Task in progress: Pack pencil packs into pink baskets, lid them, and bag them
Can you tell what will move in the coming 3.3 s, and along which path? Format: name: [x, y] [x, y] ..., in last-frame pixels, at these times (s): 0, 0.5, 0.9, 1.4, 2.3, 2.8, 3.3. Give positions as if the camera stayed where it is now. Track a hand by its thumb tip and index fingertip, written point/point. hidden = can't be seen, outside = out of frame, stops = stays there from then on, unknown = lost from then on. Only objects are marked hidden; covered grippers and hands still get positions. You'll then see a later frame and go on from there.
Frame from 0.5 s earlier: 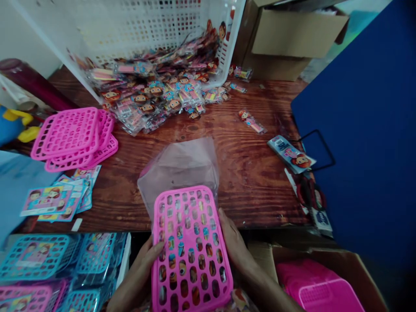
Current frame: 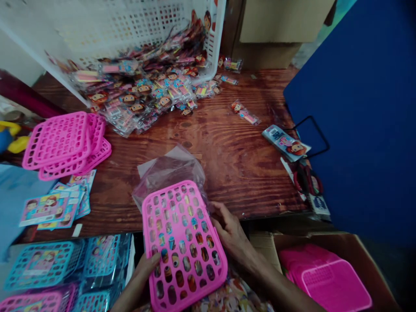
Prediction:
filled pink basket with lid: [183, 243] [181, 242] [180, 240] [184, 238] [187, 199] [182, 186] [178, 182]
clear plastic bag: [170, 175] [169, 172] [171, 168] [176, 172] [179, 173] [175, 169] [174, 168]
right hand: [209, 218]/[203, 206] [216, 215]/[216, 205] [216, 222]/[208, 221] [215, 238]/[206, 203] [211, 233]/[216, 193] [204, 212]/[210, 186] [208, 204]/[204, 187]

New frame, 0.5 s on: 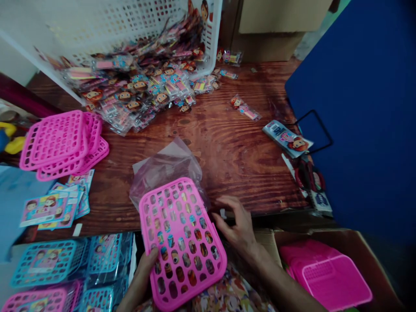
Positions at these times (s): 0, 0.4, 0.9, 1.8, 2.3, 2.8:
filled pink basket with lid: [181, 241] [179, 239] [183, 237] [186, 198] [181, 185] [177, 181]
clear plastic bag: [167, 171] [170, 167] [174, 171] [177, 172] [173, 168] [172, 167]
left hand: [161, 244]/[174, 239] [166, 252]/[161, 239] [168, 241]/[159, 231] [181, 244]/[157, 219] [175, 225]/[157, 210] [165, 217]/[158, 204]
right hand: [215, 213]/[215, 203] [215, 221]/[207, 220] [214, 237]/[206, 202] [211, 232]/[215, 191] [203, 211]/[209, 185] [207, 203]/[203, 186]

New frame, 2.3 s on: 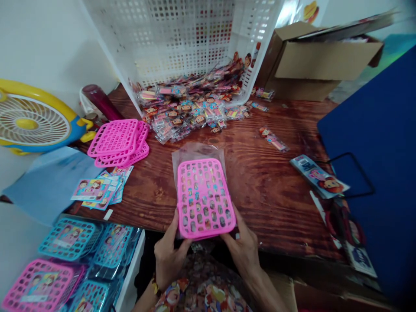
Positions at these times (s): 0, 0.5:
left hand: [193, 236]/[178, 216] [185, 225]/[184, 210]
right hand: [222, 229]/[231, 204] [227, 222]/[227, 204]

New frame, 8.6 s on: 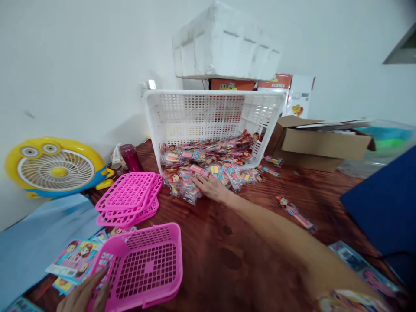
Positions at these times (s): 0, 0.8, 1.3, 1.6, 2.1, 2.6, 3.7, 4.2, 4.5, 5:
loose heap of pencil packs: [208, 179] [241, 228] [243, 223] [246, 233] [250, 259] [250, 252] [244, 245] stops
stack of red-haired girl pencil packs: hidden [314, 262] [331, 269] [336, 273] [332, 300] [322, 291] outside outside outside outside
right hand: [202, 185]/[192, 180] [244, 264]/[243, 245] [276, 278]/[269, 255] [290, 276]/[282, 263] outside [312, 298]/[303, 279] outside outside outside outside

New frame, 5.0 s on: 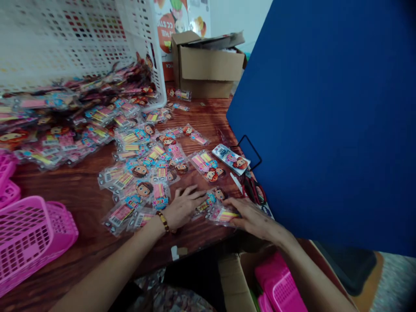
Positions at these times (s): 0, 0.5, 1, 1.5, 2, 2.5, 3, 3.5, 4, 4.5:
loose heap of pencil packs: [141, 178] [141, 178] [141, 178] [141, 178] [141, 178] [136, 162] [133, 169] stops
stack of red-haired girl pencil packs: [224, 214] [201, 204] [204, 167] [206, 167] [206, 205] [185, 212] [173, 223] stops
red-haired girl pencil pack: [175, 149] [175, 149] [175, 149] [175, 149] [175, 149] [175, 149] [175, 149] [175, 149] [177, 149] [188, 161]
left hand: [195, 208]/[208, 196] [182, 202]/[192, 190] [180, 206]/[186, 193] [177, 208]/[184, 198] [191, 240]/[197, 219] [147, 199]/[153, 191] [165, 232]/[170, 208] [160, 237]/[171, 221] [162, 234]/[169, 218] [160, 237]/[170, 218]
right hand: [232, 220]/[223, 205] [209, 205]/[203, 197] [200, 175]/[204, 164] [201, 170]/[209, 160] [216, 211]/[212, 197] [195, 219]/[191, 209] [179, 229]/[172, 217] [175, 149]/[185, 148] [186, 155]/[169, 148] [183, 151]/[190, 157]

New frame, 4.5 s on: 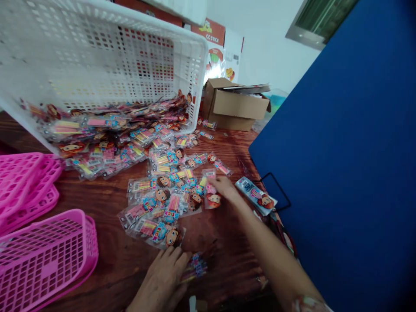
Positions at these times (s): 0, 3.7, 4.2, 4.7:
stack of red-haired girl pencil packs: [195, 266] hidden hidden [167, 291]
red-haired girl pencil pack: [220, 165] [214, 171] [213, 171] [220, 178]
right hand: [208, 180]/[214, 186] [205, 169]/[217, 164] [206, 168]/[215, 163] [214, 176]/[218, 167]

